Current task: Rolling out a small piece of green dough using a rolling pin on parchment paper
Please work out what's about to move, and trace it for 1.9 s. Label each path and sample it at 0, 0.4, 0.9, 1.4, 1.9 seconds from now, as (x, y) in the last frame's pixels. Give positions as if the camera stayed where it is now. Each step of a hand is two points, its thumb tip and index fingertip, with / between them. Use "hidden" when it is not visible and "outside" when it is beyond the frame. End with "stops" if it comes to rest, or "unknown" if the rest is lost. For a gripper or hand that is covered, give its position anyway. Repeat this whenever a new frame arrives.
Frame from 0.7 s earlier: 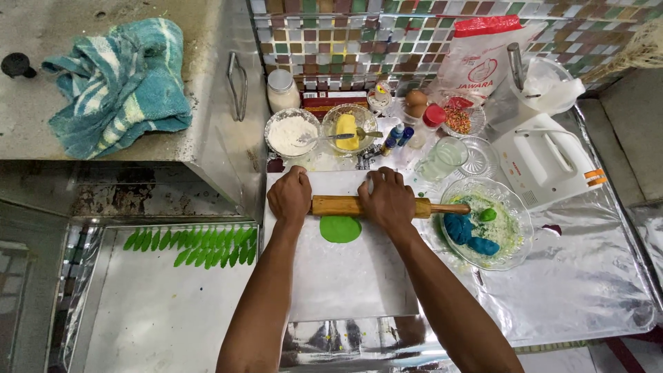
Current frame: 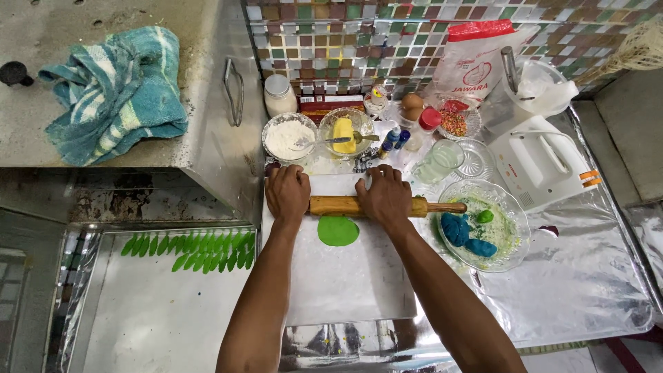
wooden rolling pin: (358, 206) (358, 210) (358, 222) (360, 234) (361, 244)
left hand: (300, 173)/(301, 172) (298, 182)/(300, 173) (298, 198)/(294, 183) (303, 221)/(297, 201) (304, 241)/(297, 218)
right hand: (361, 181)/(369, 175) (361, 188)/(370, 179) (360, 211)/(369, 193) (358, 239)/(368, 215) (359, 256)/(370, 237)

